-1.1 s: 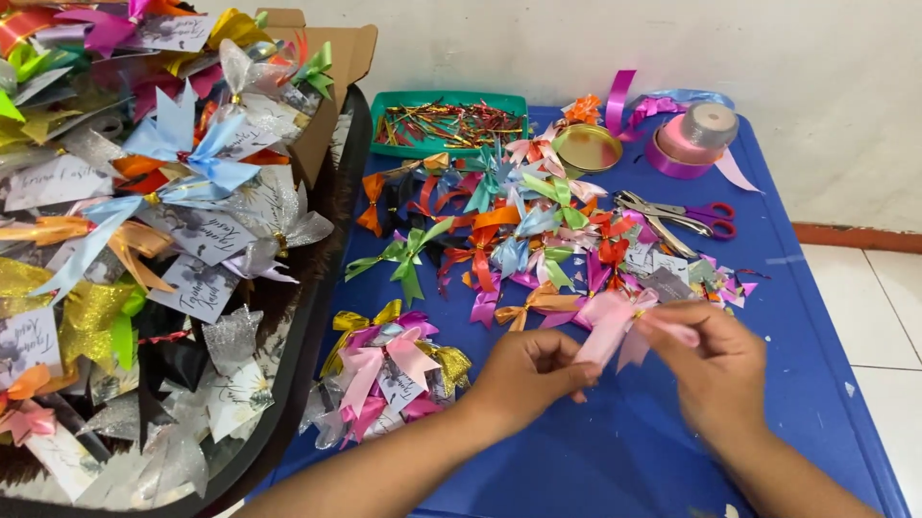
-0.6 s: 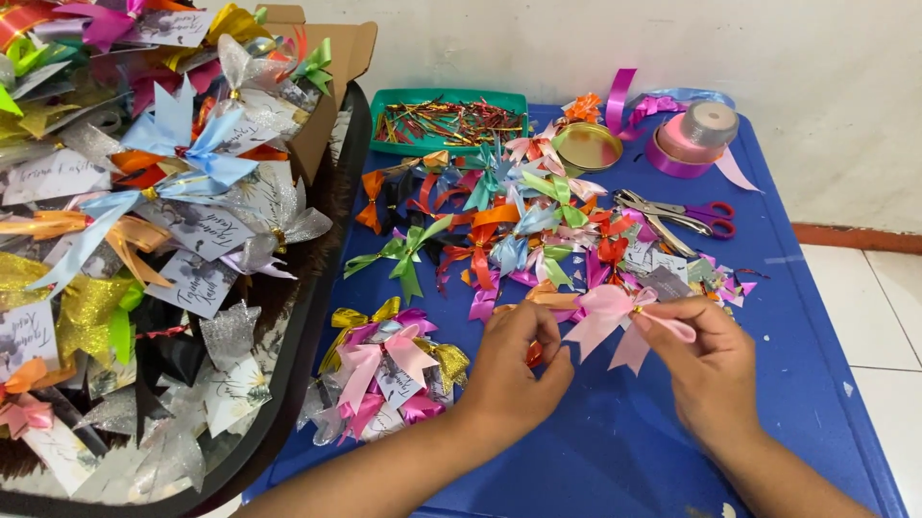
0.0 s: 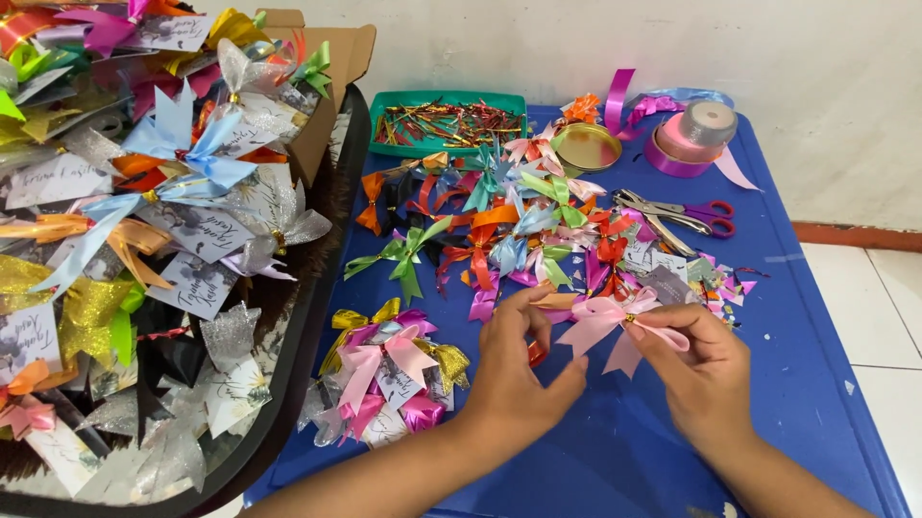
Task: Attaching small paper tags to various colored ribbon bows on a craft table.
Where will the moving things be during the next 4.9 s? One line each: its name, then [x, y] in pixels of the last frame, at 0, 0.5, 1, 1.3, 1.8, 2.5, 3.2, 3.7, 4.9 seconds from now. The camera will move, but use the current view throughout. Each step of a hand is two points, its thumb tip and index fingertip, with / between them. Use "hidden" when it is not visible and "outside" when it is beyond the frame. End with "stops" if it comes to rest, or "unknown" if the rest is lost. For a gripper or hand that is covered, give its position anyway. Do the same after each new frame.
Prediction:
light pink satin ribbon bow with gold tie: [628, 318] [628, 322] [627, 328] [617, 335] [559, 303] [561, 307] [570, 315] [575, 322] [600, 352]
left hand: [575, 358]/[554, 295] [572, 355]/[550, 284] [573, 370]/[551, 286] [590, 348]/[571, 307] [545, 304]/[543, 302] [544, 306]/[544, 302] [553, 316]/[545, 317] [562, 322]/[560, 318] [584, 367]/[591, 380]
right hand: [635, 330]/[639, 322] [634, 334]/[640, 326] [635, 338]/[641, 328] [625, 347]/[623, 337] [603, 367]/[630, 279] [600, 385]/[625, 309] [590, 387]/[604, 319] [649, 348]/[657, 314] [605, 361]/[605, 349]

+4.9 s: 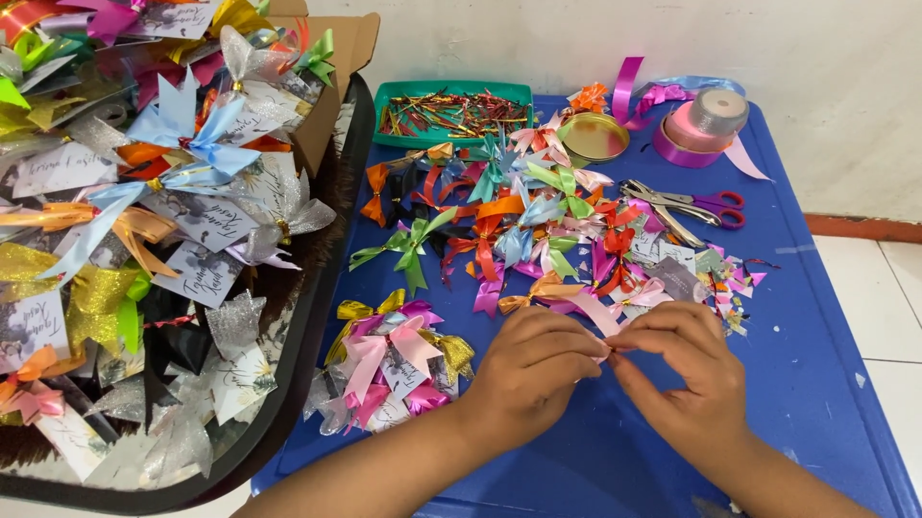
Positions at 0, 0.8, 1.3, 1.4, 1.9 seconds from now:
left hand: [590, 357]/[598, 370] [596, 347]/[603, 334] [596, 358]/[600, 321] [590, 345]/[591, 308] [583, 343]/[609, 340]
right hand: [611, 352]/[612, 340] [626, 342]/[622, 354] [627, 350]/[637, 360] [653, 341]/[664, 332] [615, 336]/[598, 352]

